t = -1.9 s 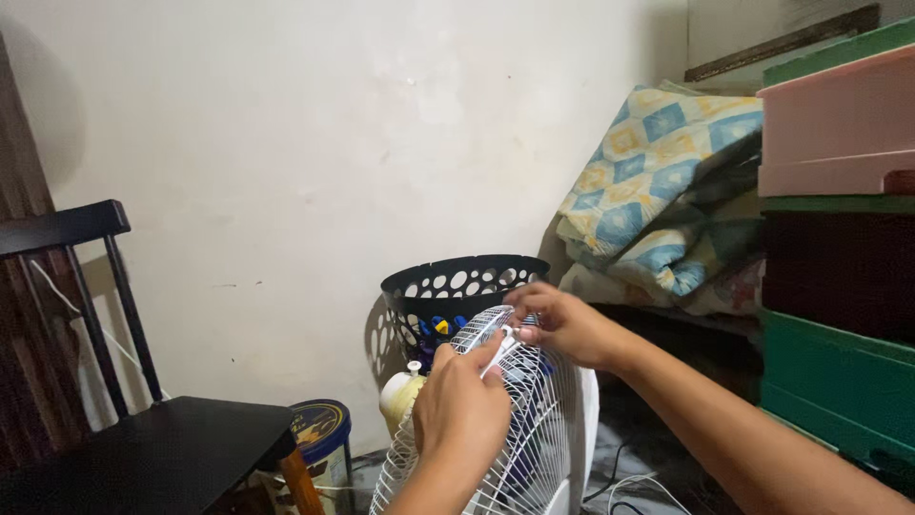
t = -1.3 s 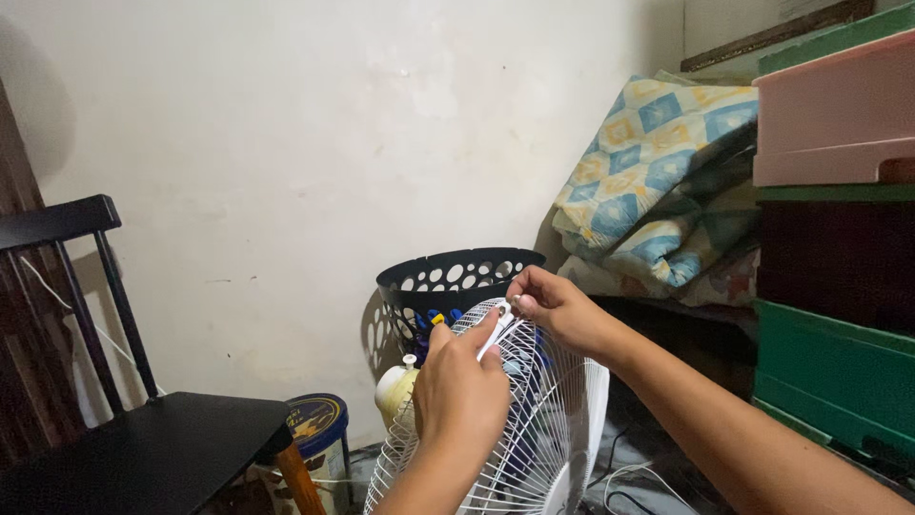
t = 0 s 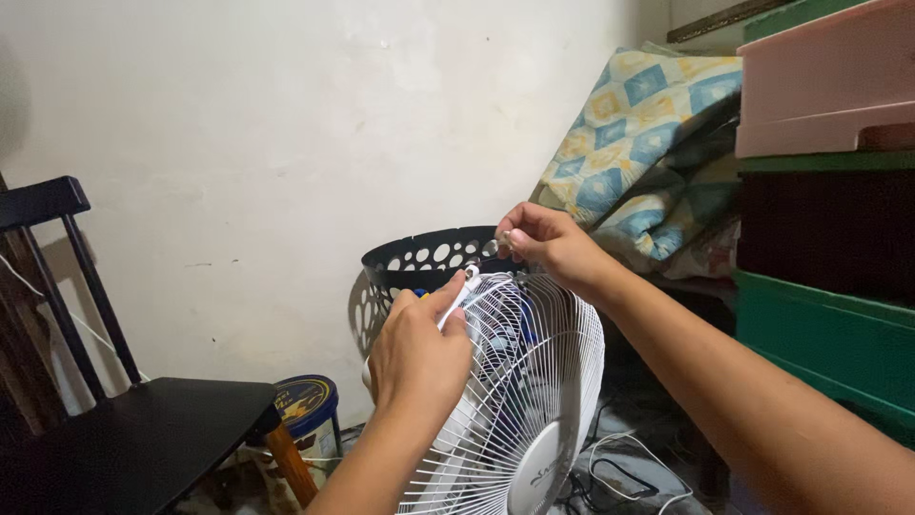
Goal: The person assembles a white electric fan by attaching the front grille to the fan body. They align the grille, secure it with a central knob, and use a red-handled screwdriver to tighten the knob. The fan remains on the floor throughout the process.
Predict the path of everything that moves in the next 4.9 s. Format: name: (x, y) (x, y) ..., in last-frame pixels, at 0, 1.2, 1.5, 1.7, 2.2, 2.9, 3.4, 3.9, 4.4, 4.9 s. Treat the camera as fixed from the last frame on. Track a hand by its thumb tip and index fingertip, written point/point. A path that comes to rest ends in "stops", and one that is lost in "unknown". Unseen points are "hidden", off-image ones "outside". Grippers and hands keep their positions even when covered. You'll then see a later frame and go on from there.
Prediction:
white wire front fan grille: (515, 401) (515, 408) (513, 408) (514, 401) (501, 414) (499, 388) (497, 393) (503, 398) (499, 396) (499, 391)
white plastic grille rim band: (592, 369) (597, 373) (597, 374) (593, 373) (582, 376) (552, 372) (542, 374) (547, 380) (543, 371) (536, 356)
left hand: (456, 318)/(460, 279) (454, 319)/(458, 280) (457, 319)/(459, 280) (460, 316)/(461, 275) (460, 314)/(449, 307) (452, 320)/(442, 308) (461, 330)/(446, 316) (458, 332)/(444, 317) (463, 328)/(450, 313) (463, 323)/(450, 313)
right hand: (506, 235)/(499, 238) (507, 231)/(502, 236) (503, 239)/(499, 244) (490, 257)/(489, 262) (489, 267)/(490, 271) (477, 273)/(474, 275) (474, 282)/(468, 284) (480, 281)/(475, 282) (482, 256)/(475, 257) (475, 253)/(468, 255)

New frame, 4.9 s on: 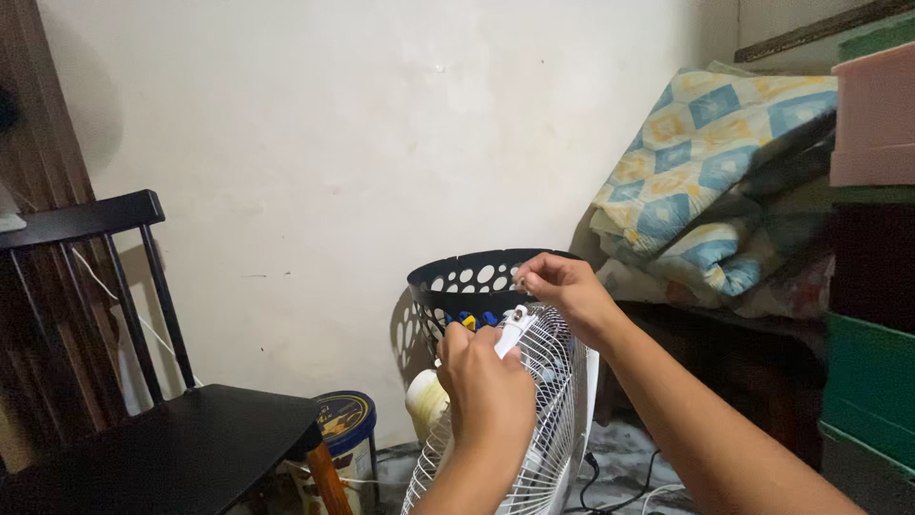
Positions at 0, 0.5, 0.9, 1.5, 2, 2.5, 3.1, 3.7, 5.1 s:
white wire front fan grille: (550, 429) (550, 426) (552, 426) (557, 440) (549, 452) (548, 455) (545, 456) (541, 454) (537, 449)
white plastic grille rim band: (590, 393) (589, 395) (588, 396) (590, 400) (588, 401) (588, 399) (591, 397) (587, 394) (615, 413)
left hand: (514, 353)/(500, 341) (521, 356)/(511, 323) (519, 351)/(512, 323) (559, 376)/(529, 318) (562, 414)/(562, 330) (558, 412)/(556, 332) (559, 417)/(562, 333) (559, 412)/(550, 340) (531, 366)/(534, 338)
right hand: (526, 279)/(519, 280) (523, 294)/(520, 298) (518, 281)/(515, 286) (521, 278)/(516, 282) (521, 277)/(517, 281) (523, 276)/(517, 280) (520, 283)/(516, 289) (523, 295)/(519, 303) (527, 304)/(522, 301)

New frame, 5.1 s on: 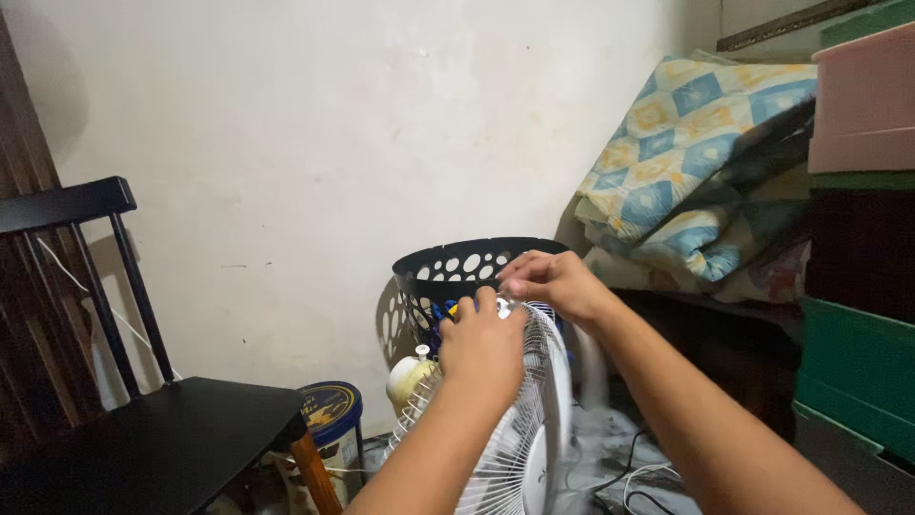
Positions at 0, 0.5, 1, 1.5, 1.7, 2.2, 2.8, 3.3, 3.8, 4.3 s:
white wire front fan grille: (518, 429) (518, 434) (518, 423) (511, 419) (507, 426) (508, 431) (538, 477) (557, 511) (564, 503) outside
white plastic grille rim band: (593, 393) (593, 443) (592, 421) (617, 465) (625, 478) (625, 466) outside outside outside (743, 499)
left hand: (512, 348)/(516, 321) (504, 341)/(512, 313) (494, 341)/(505, 310) (495, 363)/(496, 312) (498, 366)/(499, 310) (505, 333)/(502, 312) (455, 392)/(474, 366) (495, 432)/(509, 396) (475, 400)/(485, 383) (438, 434)/(456, 416)
right hand: (510, 287)/(505, 284) (521, 262)/(516, 268) (533, 301)/(537, 296) (512, 319)/(528, 315) (507, 316)/(530, 311) (526, 313)/(547, 311) (609, 340)/(631, 348) (608, 377)/(641, 388) (681, 379)/(719, 362) (751, 341)/(774, 349)

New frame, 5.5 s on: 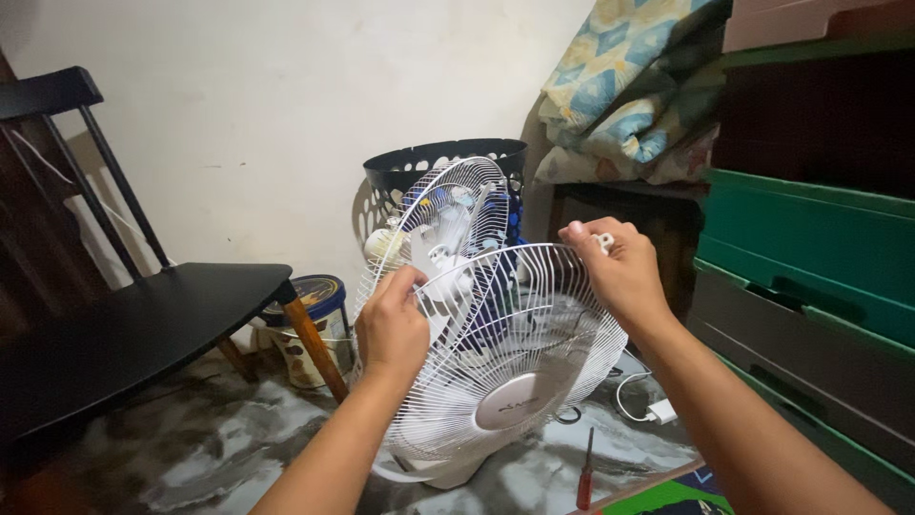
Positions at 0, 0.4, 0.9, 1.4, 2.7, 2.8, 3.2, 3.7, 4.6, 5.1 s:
white wire front fan grille: (500, 360) (509, 367) (510, 403) (506, 410) (475, 442) stops
white plastic grille rim band: (603, 365) (611, 378) (616, 399) (607, 409) (568, 430) (568, 430) (563, 435) (563, 437) (560, 438) (570, 434)
left hand: (409, 297)/(421, 284) (416, 300)/(430, 287) (404, 315)/(394, 290) (407, 326)/(401, 335) (425, 352)/(417, 366) (429, 348)/(415, 358) (434, 349)/(417, 364) (443, 345)/(424, 358) (471, 360)/(447, 364) (467, 367)/(446, 368)
right hand: (572, 232)/(568, 238) (555, 248)/(563, 260) (568, 290)/(574, 299) (570, 302)/(572, 316) (525, 339)/(531, 345) (522, 342)/(530, 351) (514, 343)/(522, 349) (511, 345)/(519, 349) (498, 346)/(508, 352) (522, 323)/(534, 327)

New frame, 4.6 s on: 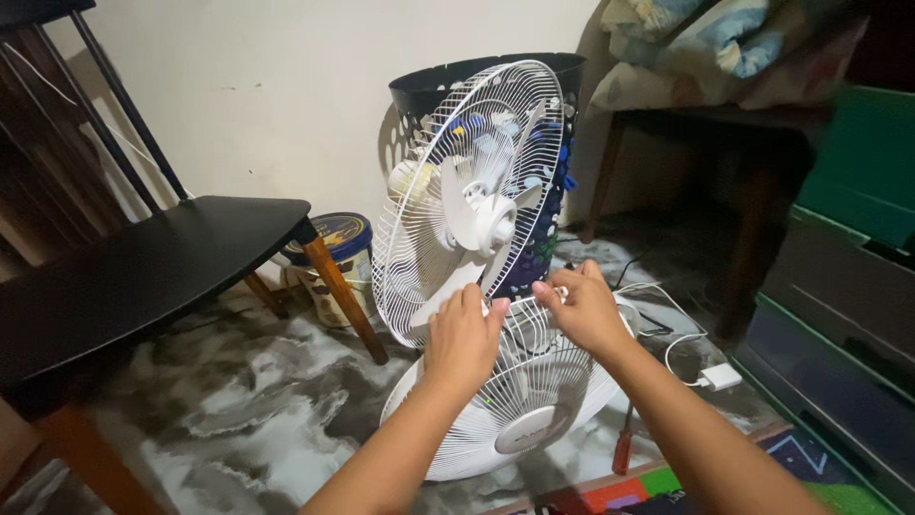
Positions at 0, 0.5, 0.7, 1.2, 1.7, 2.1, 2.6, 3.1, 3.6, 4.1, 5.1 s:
white wire front fan grille: (508, 393) (508, 387) (512, 389) (514, 391) (516, 392) (514, 393) (512, 400) (519, 396) (521, 398) stops
white plastic grille rim band: (600, 389) (612, 386) (614, 392) (611, 396) (622, 387) (610, 401) (614, 407) (615, 403) (622, 405) (617, 407) (625, 405)
left hand: (506, 304)/(479, 307) (501, 311)/(478, 311) (502, 309)/(476, 310) (509, 311)/(484, 312) (513, 310)/(487, 313) (512, 314)/(485, 312) (521, 327)/(496, 304) (515, 326)/(499, 309) (519, 331)/(511, 310) (502, 320)/(510, 309) (515, 317)/(520, 313)
right hand: (535, 289)/(546, 296) (564, 265)/(576, 271) (572, 261)/(583, 278) (530, 260)/(549, 282) (563, 264)/(550, 248) (551, 276)/(538, 258) (521, 317)/(516, 295) (532, 314)/(524, 302) (539, 318)/(528, 307) (534, 319)/(524, 307) (546, 323)/(535, 313)

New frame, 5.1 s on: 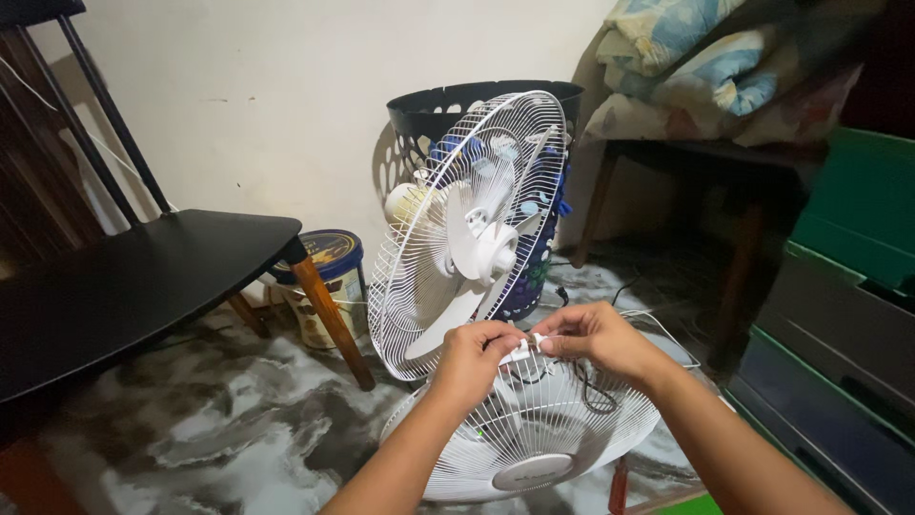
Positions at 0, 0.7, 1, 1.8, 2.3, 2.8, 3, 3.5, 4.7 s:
white wire front fan grille: (523, 429) (522, 429) (522, 430) (516, 433) (529, 426) (533, 421) (530, 423) (523, 415) (528, 406)
white plastic grille rim band: (626, 435) (623, 434) (624, 436) (618, 442) (607, 439) (596, 442) (599, 435) (615, 414) (622, 406)
left hand: (515, 340)/(520, 337) (514, 342)/(521, 337) (513, 337)/(518, 335) (520, 337)/(513, 335) (532, 333)/(516, 354) (540, 329)/(529, 348) (533, 327)/(529, 348) (495, 388)/(495, 362) (473, 377)/(482, 355)
right hand: (546, 347)/(534, 336) (546, 350)/(536, 339) (545, 348)/(535, 338) (532, 351)/(526, 340) (540, 346)/(534, 332) (534, 350)/(541, 331) (535, 344)/(537, 329) (556, 331)/(556, 316) (568, 320)/(563, 308)

